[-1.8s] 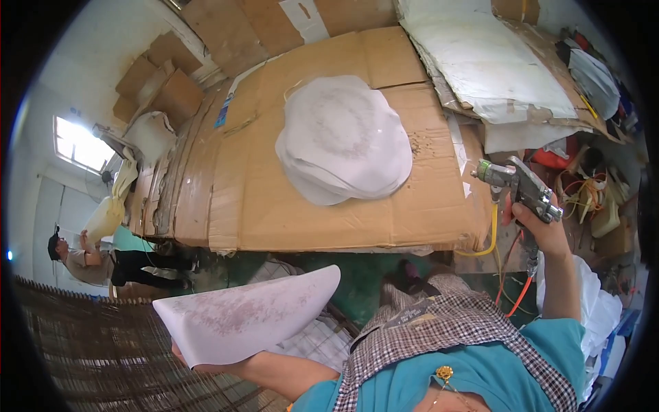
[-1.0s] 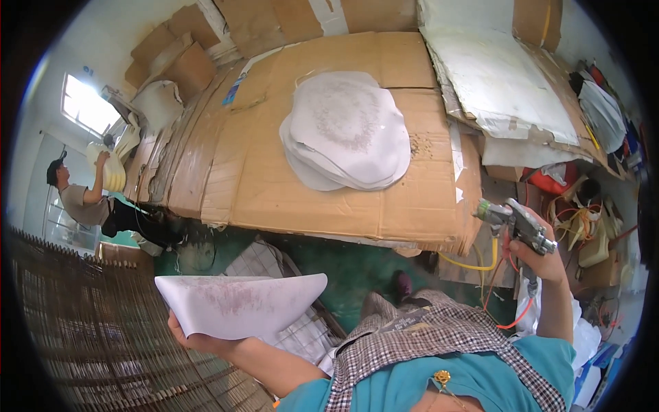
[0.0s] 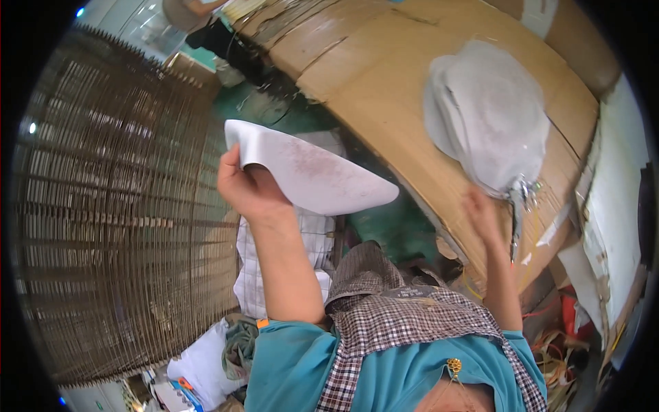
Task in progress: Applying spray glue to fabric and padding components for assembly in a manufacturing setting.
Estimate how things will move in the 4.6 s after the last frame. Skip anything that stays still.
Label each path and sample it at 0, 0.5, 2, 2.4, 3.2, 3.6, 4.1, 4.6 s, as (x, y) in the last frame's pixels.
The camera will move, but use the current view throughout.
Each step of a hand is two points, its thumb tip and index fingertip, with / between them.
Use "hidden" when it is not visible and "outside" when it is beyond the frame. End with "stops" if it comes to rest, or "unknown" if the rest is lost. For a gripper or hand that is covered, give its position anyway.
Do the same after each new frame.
white fabric piece: (309, 171) (293, 207) (262, 152) stops
white fabric piece: (494, 111) (494, 111) (494, 111) (497, 111) (451, 158) (328, 182) (298, 161) (308, 159)
left hand: (233, 150)/(243, 132) (219, 206)/(223, 196) (446, 180)/(449, 176) (460, 188)/(462, 185) (377, 189)/(377, 181) (303, 245)/(305, 238) (296, 212)/(294, 211) (318, 217)/(315, 217)
right hand: (462, 200)/(466, 192) (332, 166)/(328, 166) (477, 154)/(483, 156) (479, 149)/(482, 151) (515, 118)/(517, 121) (346, 120)/(346, 122) (300, 108)/(302, 108) (345, 175)/(346, 174)

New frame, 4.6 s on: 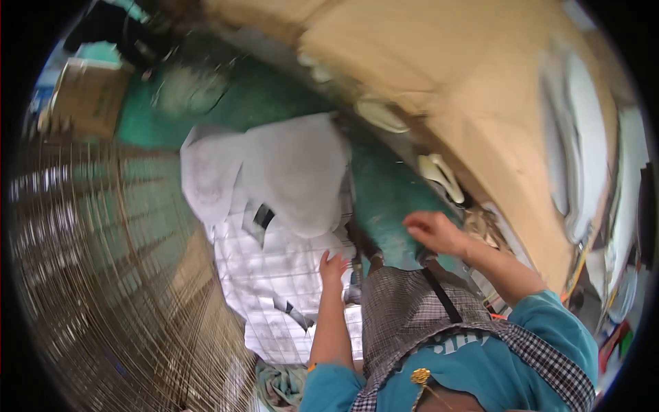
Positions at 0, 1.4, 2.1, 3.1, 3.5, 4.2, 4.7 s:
metal spray gun: hidden (593, 290) (600, 312) (609, 318) (619, 313) (609, 331) (603, 337)
left hand: (337, 257)/(325, 252) (600, 334)/(603, 329) (617, 326)/(622, 323) unknown
right hand: (412, 229)/(408, 223) (589, 321)/(591, 313) (603, 318)/(603, 304) (603, 334)/(617, 313) (615, 325)/(625, 308) (606, 341)/(614, 326) (601, 346)/(611, 327)

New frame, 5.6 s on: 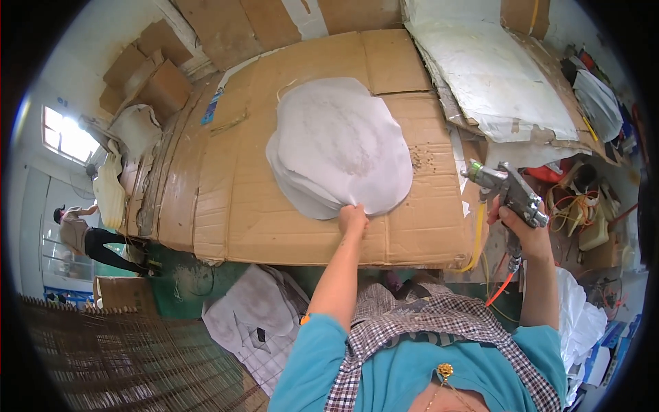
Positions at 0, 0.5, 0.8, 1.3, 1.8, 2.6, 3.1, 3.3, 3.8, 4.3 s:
metal spray gun: (510, 188) (517, 215) (519, 203) (519, 228) (533, 212) (527, 226) (514, 176) (526, 184) (522, 210) (516, 206)
white fabric piece: (341, 142) (342, 146) (340, 148) (295, 202) (236, 273) (235, 300) hidden hidden hidden hidden
left hand: (360, 204)/(363, 217) (346, 217)/(345, 214) (359, 217)/(354, 212) (208, 252)/(213, 225) (166, 313)/(171, 288) (172, 323)/(171, 306) unknown
right hand: (503, 211)/(500, 197) (509, 234)/(507, 200) (508, 225)/(508, 195) (511, 245)/(506, 205) (522, 227)/(520, 195) (524, 243)/(519, 205) (508, 194)/(503, 189) (521, 201)/(517, 195) (520, 227)/(518, 189) (513, 223)/(508, 191)

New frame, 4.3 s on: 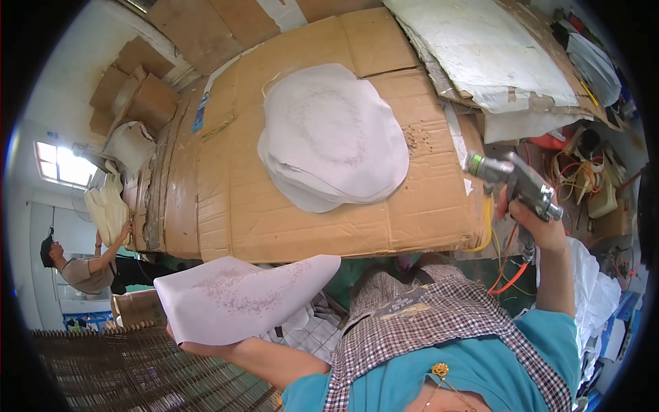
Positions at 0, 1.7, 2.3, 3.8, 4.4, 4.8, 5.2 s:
metal spray gun: (518, 181) (484, 141) (410, 162) stops
white fabric piece: hidden hidden (324, 319) (345, 404) stops
white fabric piece: (335, 130) (335, 130) (335, 130) (335, 130) (313, 166) (359, 155) (352, 151)
right hand: (514, 206)/(507, 170) (474, 158)/(472, 148) (348, 265)/(342, 270) (328, 189)/(327, 182) (328, 215)/(328, 210) (371, 113)/(379, 106) (362, 114)/(360, 115)

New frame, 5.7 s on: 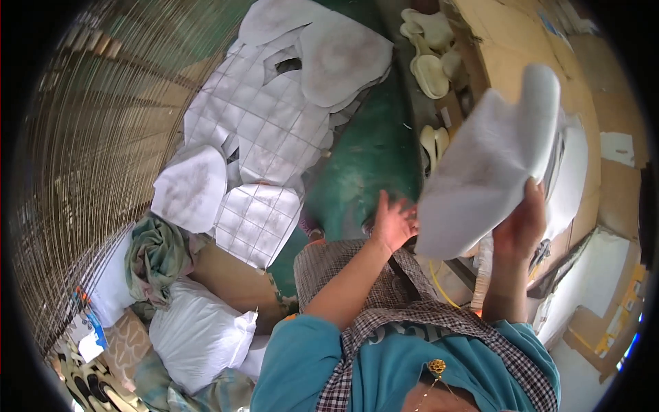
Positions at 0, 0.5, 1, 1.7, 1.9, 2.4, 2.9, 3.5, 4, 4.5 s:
metal spray gun: hidden hidden hidden hidden hidden hidden hidden (542, 254) (563, 330) (571, 343)
white fabric piece: (489, 170) (273, 169) (241, 217) (256, 211) (266, 202) (252, 216) (249, 215) hidden hidden hidden
left hand: (382, 193)/(408, 201) (241, 195)/(246, 186) (227, 271)/(224, 271) (279, 238)/(286, 239) (286, 232)/(294, 230) (265, 257)/(268, 259) (257, 241)/(261, 239) (517, 181)/(511, 172) (515, 175)/(510, 171) (391, 153)/(389, 152)
right hand: (537, 185)/(528, 160) (324, 117)/(317, 112) (302, 207)/(304, 202) (381, 218)/(380, 216) (381, 231)/(381, 230) (370, 228)/(369, 226) (388, 227)/(387, 219) (519, 261)/(535, 256) (546, 330)/(559, 322) (556, 340)/(570, 329)

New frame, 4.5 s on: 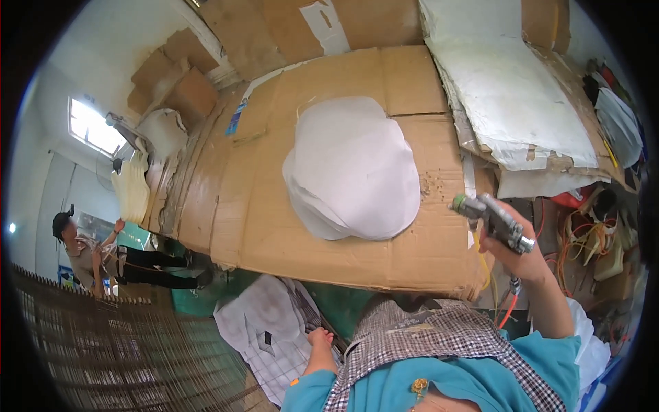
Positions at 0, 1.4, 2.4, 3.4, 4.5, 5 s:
metal spray gun: (495, 219) (519, 216) (519, 225) (531, 265) (525, 219) (515, 234)
white fabric piece: (355, 165) (355, 165) (353, 164) (354, 163) (259, 316) (233, 301)
left hand: (320, 326)/(320, 326) (331, 277)/(331, 281) (348, 222)/(346, 226) (378, 226)/(375, 226) (210, 310)/(204, 300) (181, 323)/(176, 320)
right hand: (487, 246)/(483, 205) (508, 248)/(507, 205) (509, 246)/(512, 207) (527, 289)/(524, 247) (517, 237)/(513, 232) (507, 261)/(504, 219)

